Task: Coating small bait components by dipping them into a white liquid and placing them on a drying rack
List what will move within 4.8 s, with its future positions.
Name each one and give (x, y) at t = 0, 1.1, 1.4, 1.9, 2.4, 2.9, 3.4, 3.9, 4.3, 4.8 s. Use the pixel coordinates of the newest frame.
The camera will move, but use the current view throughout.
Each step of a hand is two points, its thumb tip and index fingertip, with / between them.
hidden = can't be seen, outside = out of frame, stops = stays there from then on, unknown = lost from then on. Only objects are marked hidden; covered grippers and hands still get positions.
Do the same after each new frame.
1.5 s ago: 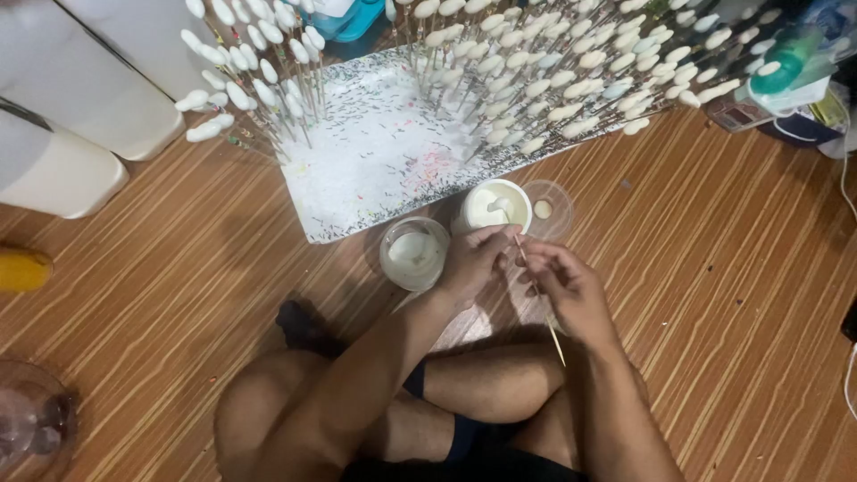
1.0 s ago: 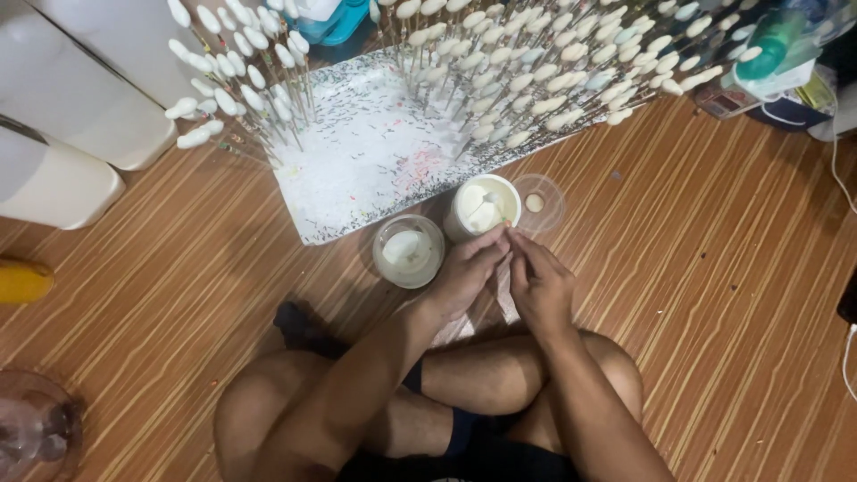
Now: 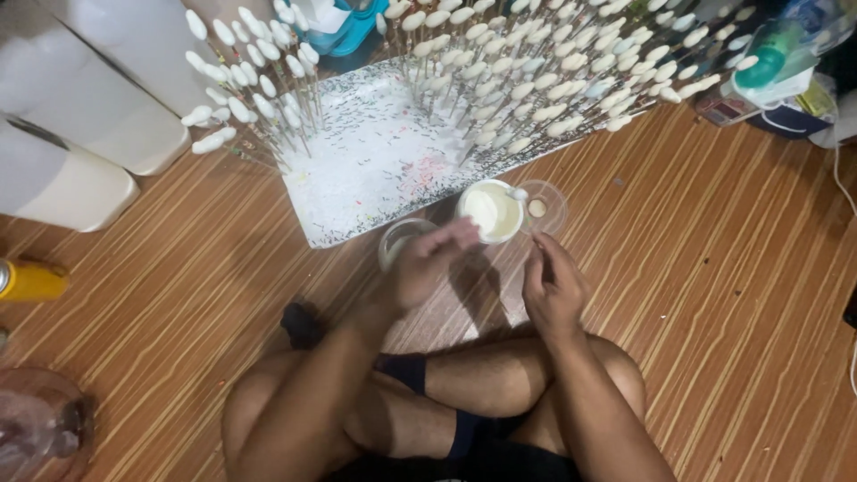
wooden skewer with white bait tip: (538, 241) (519, 265) (472, 273) (463, 281) (463, 283) (460, 282) (460, 280) (472, 279) (470, 273) (462, 279)
left hand: (469, 240)/(478, 226) (367, 221)/(361, 199) (371, 221)/(367, 205) (383, 225)/(376, 216) (380, 228)/(373, 215) (379, 227)/(372, 215) (371, 224)/(365, 213) (368, 226)/(361, 214) stops
right hand: (541, 248)/(535, 235) (500, 253)/(492, 243) (461, 276)/(451, 267) (449, 287)/(446, 280) (451, 287)/(449, 279) (450, 287)/(452, 283) (460, 284)/(450, 272) (468, 280)/(464, 268) (469, 276)/(464, 265) (460, 282)/(453, 275)

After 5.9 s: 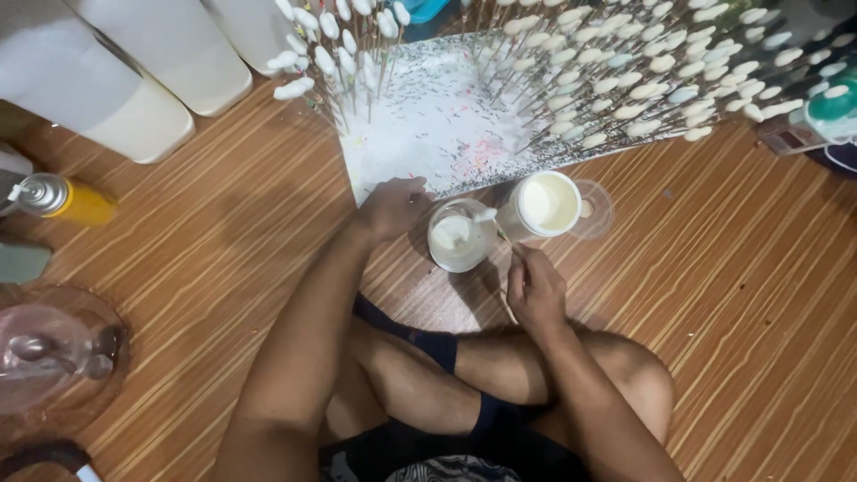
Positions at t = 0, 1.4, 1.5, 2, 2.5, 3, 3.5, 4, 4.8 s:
wooden skewer with white bait tip: (517, 254) (513, 257) (515, 253) (512, 255) (536, 266) (542, 274) (518, 270) (499, 304) (404, 60)
left hand: (426, 198)/(420, 185) (426, 192)/(422, 176) (426, 191)/(422, 177) (422, 192)/(421, 178) (420, 188)/(419, 170) (423, 187)/(419, 172) (419, 188)/(415, 172) (417, 186)/(407, 174) (394, 179)/(375, 168)
right hand: (517, 262)/(510, 246) (510, 259)/(505, 247) (514, 257)/(507, 242) (509, 259)/(505, 247) (525, 260)/(521, 254) (530, 269)/(530, 266) (523, 271)/(516, 259) (500, 280)/(491, 274) (404, 61)/(406, 51)

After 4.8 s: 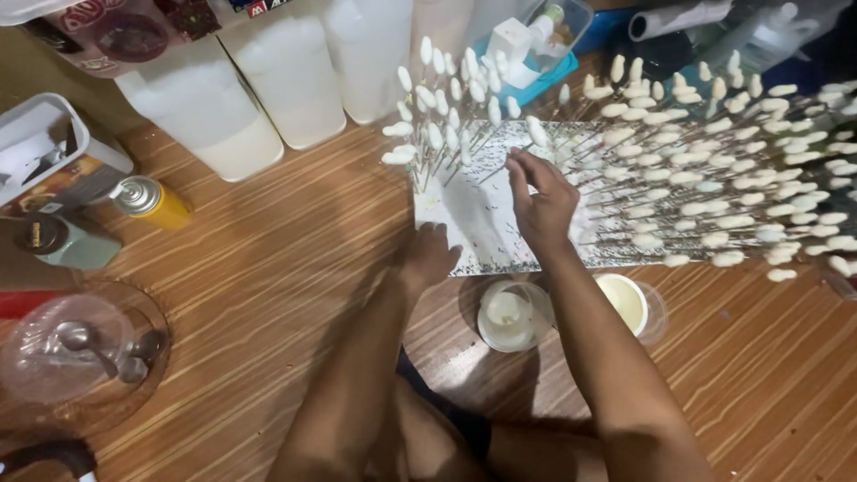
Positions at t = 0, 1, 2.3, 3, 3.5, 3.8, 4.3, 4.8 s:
wooden skewer with white bait tip: (510, 161) (459, 167) (459, 168) (457, 167) (450, 170) stops
right hand: (509, 160)/(513, 153) (478, 156)/(478, 150) (476, 161)/(475, 153) (474, 164)/(475, 155) (473, 167)/(480, 148) (525, 180)/(534, 163) (593, 172)/(601, 177) (606, 157)/(609, 176)

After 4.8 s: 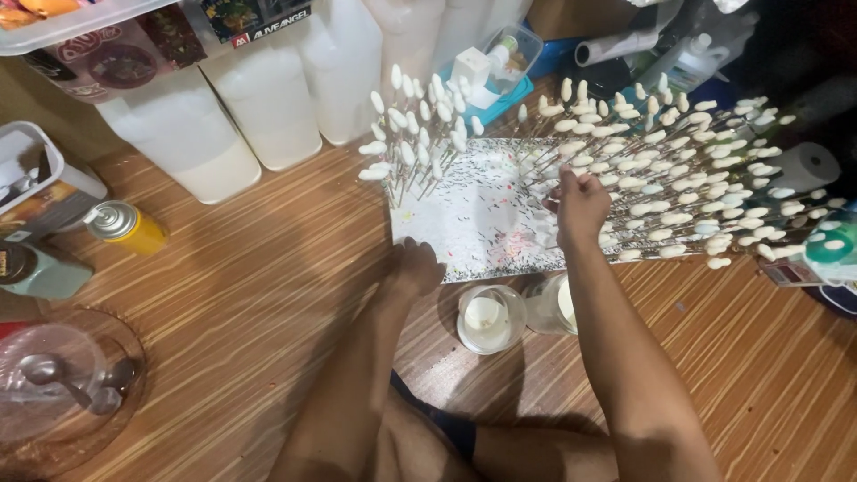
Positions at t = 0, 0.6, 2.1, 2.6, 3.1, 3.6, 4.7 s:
wooden skewer with white bait tip: (561, 179) (535, 284) (600, 311) (605, 307) (629, 313) (608, 303) (619, 324)
left hand: (440, 268)/(422, 254) (529, 287)/(544, 254) (528, 255)/(529, 250) (526, 252)/(527, 248) (549, 278)/(548, 267) (551, 292)/(561, 277) (589, 308)/(593, 312)
right hand: (567, 167)/(571, 183) (546, 287)/(539, 296) (640, 333)/(628, 321) (641, 327)/(626, 318) (642, 313)/(630, 326) (606, 301)/(599, 312) (625, 335)/(622, 325)

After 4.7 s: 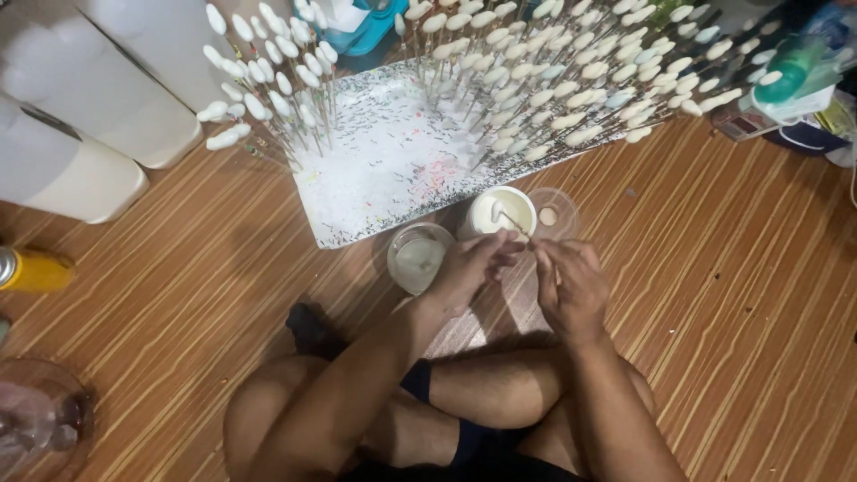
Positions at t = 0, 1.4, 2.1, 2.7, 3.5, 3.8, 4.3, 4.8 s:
wooden skewer with white bait tip: (533, 242) (525, 250) (531, 252) (546, 243) (527, 242) (522, 254) (523, 300) (510, 287)
left hand: (501, 233)/(512, 234) (516, 263)/(520, 230) (519, 269)/(521, 234) (358, 240)/(357, 204) (362, 220)/(356, 193) (359, 219)/(355, 194) (359, 223)/(358, 196) (367, 217)/(362, 194)
right hand: (541, 251)/(536, 242) (530, 269)/(525, 254) (536, 265)/(535, 249) (549, 261)/(546, 241) (538, 260)/(532, 248) (518, 260)/(517, 248) (519, 309)/(520, 299) (504, 290)/(502, 281)

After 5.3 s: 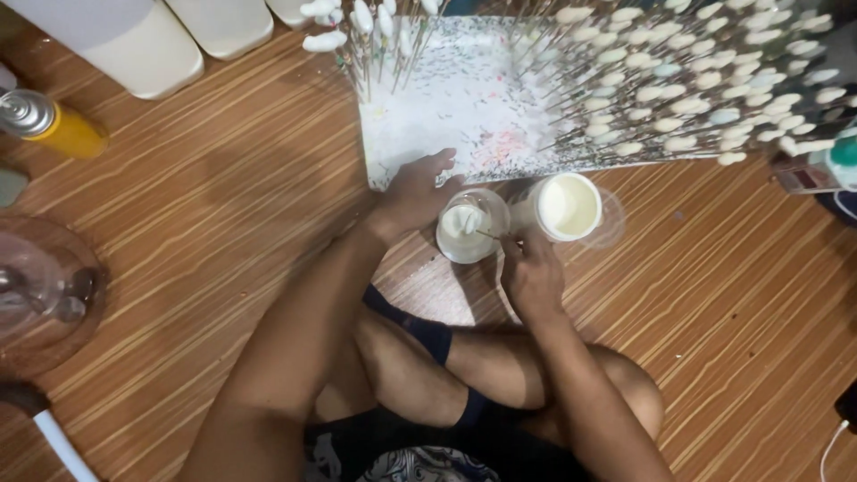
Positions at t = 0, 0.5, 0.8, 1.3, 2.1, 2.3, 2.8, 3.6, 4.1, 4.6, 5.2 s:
wooden skewer with white bait tip: (509, 241) (503, 243) (503, 244) (514, 250) (512, 240) (511, 246) (514, 250) (533, 252) (511, 249) (515, 252) (536, 265)
right hand: (513, 245)/(503, 239) (502, 246)/(497, 241) (502, 247)/(495, 240) (523, 259)/(517, 246) (521, 253)/(519, 241) (516, 253)/(513, 241) (516, 260)/(512, 249) (536, 266)/(534, 254) (515, 267)/(509, 255) (516, 263)/(510, 254) (532, 265)/(529, 253)

